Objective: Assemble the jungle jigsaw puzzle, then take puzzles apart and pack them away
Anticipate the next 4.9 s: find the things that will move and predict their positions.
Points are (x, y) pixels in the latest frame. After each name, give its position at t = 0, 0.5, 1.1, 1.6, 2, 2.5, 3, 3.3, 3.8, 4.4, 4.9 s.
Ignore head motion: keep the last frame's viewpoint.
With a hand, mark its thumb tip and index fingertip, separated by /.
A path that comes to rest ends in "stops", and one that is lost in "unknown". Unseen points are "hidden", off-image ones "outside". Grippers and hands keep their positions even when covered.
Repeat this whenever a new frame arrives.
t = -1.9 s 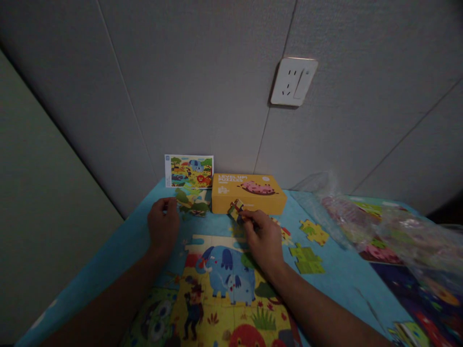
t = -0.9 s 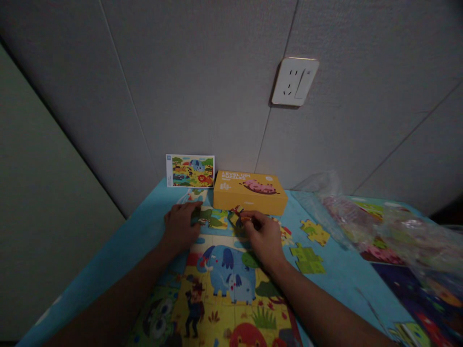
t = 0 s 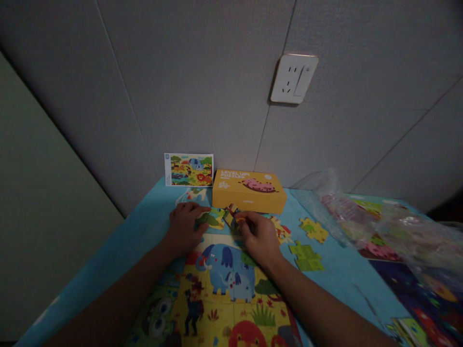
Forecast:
green treetop puzzle piece: (213, 220) hidden hidden hidden (193, 218) stops
tree trunk puzzle piece: (233, 217) (219, 221) (213, 214) (218, 219) hidden hidden hidden hidden hidden hidden hidden
orange animal puzzle piece: (280, 229) (280, 229) (271, 227) (274, 223) (248, 238) (227, 223) stops
yellow and teal puzzle piece: hidden hidden hidden hidden hidden hidden hidden hidden (296, 227) (248, 251) (250, 249)
left hand: (205, 223)/(210, 211) (209, 220)/(214, 210) (201, 213)/(204, 203) (207, 215)/(210, 209) (225, 235)/(232, 227) (209, 218)/(211, 211) (209, 219)/(213, 213) (209, 219)/(212, 213) (210, 218)/(214, 213) (226, 243)/(229, 238) (229, 249)/(227, 241)
right hand: (242, 221)/(234, 218) (230, 229)/(220, 224) (272, 229)/(280, 224) (282, 223)/(277, 216) (253, 235)/(250, 228) (263, 228)/(267, 226) (272, 232)/(278, 218) (271, 231)/(284, 224) (289, 217)/(293, 214) (252, 240)/(245, 244) (248, 244)/(245, 232)

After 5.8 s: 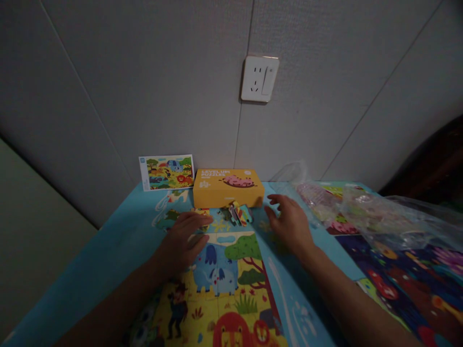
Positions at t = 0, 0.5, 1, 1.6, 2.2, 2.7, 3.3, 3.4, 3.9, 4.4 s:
green crocodile puzzle piece: (282, 245) (277, 249) (268, 250) (255, 253) hidden hidden hidden hidden hidden hidden
blue and yellow puzzle piece: hidden hidden hidden hidden (252, 229) (237, 234) (237, 243) (235, 248) (216, 298) (246, 239)
left hand: (206, 234)/(213, 224) (204, 234)/(212, 235) (206, 236)/(213, 229) (203, 233)/(211, 233) (203, 234)/(209, 235) (203, 233)/(210, 235) (202, 232)/(210, 232) (198, 229)/(207, 229) (176, 217)/(187, 215) (169, 225)/(179, 226)
right hand: (267, 208)/(267, 199) (269, 239)/(281, 238) (251, 222)/(264, 232) (250, 231)/(261, 231) (250, 239)/(245, 218) (246, 244)/(240, 216) (243, 234)/(240, 234) (240, 240)/(237, 234) (219, 297)/(208, 280) (254, 227)/(243, 226)

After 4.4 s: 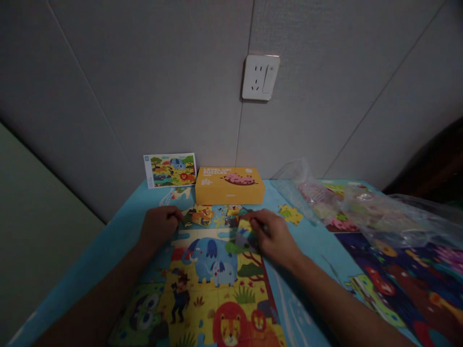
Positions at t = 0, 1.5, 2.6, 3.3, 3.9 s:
blue and yellow puzzle piece: (246, 234) (267, 221) stops
left hand: (173, 220)/(181, 221) (193, 216)/(188, 208) (186, 221)/(183, 208) (197, 221)/(196, 208) (163, 208)/(172, 199)
right hand: (253, 222)/(243, 221) outside/(204, 296) (255, 218)/(258, 218) (224, 246)/(219, 228) (231, 233)/(233, 222)

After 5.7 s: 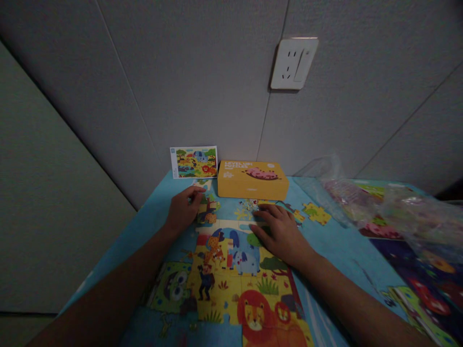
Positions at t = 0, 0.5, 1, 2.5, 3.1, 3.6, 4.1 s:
green treetop puzzle piece: hidden (199, 203) (230, 217) (237, 239) (225, 234) stops
tree trunk puzzle piece: (208, 210) (208, 210) (208, 210) (208, 210) (208, 210) (205, 207) (237, 237)
left hand: (202, 192)/(205, 192) (189, 185)/(193, 181) (222, 210)/(220, 207) (232, 238)/(234, 225) (189, 193)/(192, 189) (211, 212)/(201, 200) (243, 251)/(240, 241)
right hand: (253, 224)/(254, 215) (233, 271)/(224, 246) (242, 241)/(245, 229) (305, 206)/(304, 198) (295, 205)/(290, 204) (270, 219)/(269, 226) (245, 244)/(239, 234)

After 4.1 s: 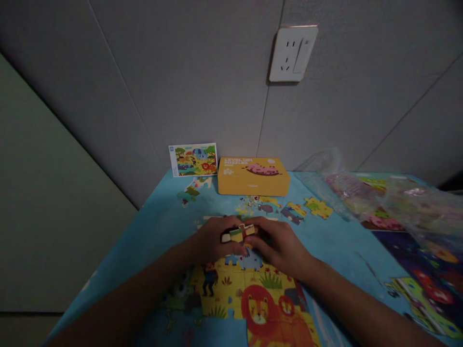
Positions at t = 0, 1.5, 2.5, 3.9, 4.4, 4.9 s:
tree trunk puzzle piece: (239, 233) (256, 231) (255, 232) (261, 226) stops
partly assembled jungle puzzle: (237, 271) (237, 271) (237, 271) (237, 271) (244, 276) (245, 262)
left hand: (245, 248)/(242, 238) (200, 191)/(199, 188) (215, 209)/(221, 199) (214, 201)/(209, 192) (239, 320)/(270, 260) (227, 294)/(267, 266)
right hand: (247, 240)/(241, 230) (262, 223)/(258, 218) (258, 227)/(254, 232) (314, 208)/(317, 204) (309, 212)/(330, 212) (321, 193)/(328, 189)

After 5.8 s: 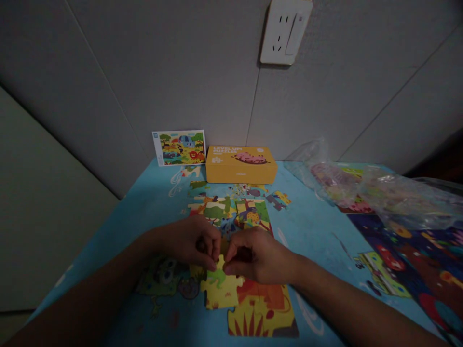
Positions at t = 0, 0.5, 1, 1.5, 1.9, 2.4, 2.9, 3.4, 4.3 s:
yellow puzzle piece with green plant: (221, 285) (213, 305) (212, 314) (211, 312) (211, 310) (211, 309) (204, 311) (210, 314) (230, 301)
green treetop puzzle piece: (217, 208) (217, 208) (217, 208) (217, 208) (217, 208) (217, 208) (217, 208) (217, 208) (228, 208)
orange animal puzzle piece: (198, 220) (198, 220) (198, 220) (198, 220) (198, 220) (198, 220) (198, 220) (198, 220) (209, 211)
left hand: (217, 274)/(212, 264) (222, 256)/(213, 255) (221, 251)/(212, 253) (220, 250)/(212, 252) (220, 250)/(213, 252) (219, 252)/(210, 251) (222, 239)/(211, 243) (199, 195)/(197, 199) (217, 222)/(221, 203)
right hand: (225, 274)/(228, 269) (216, 296)/(227, 285) (217, 302)/(212, 291) (222, 307)/(214, 283) (216, 310)/(212, 281) (227, 264)/(219, 268) (213, 341)/(199, 317) (218, 346)/(202, 317) (248, 215)/(253, 196)

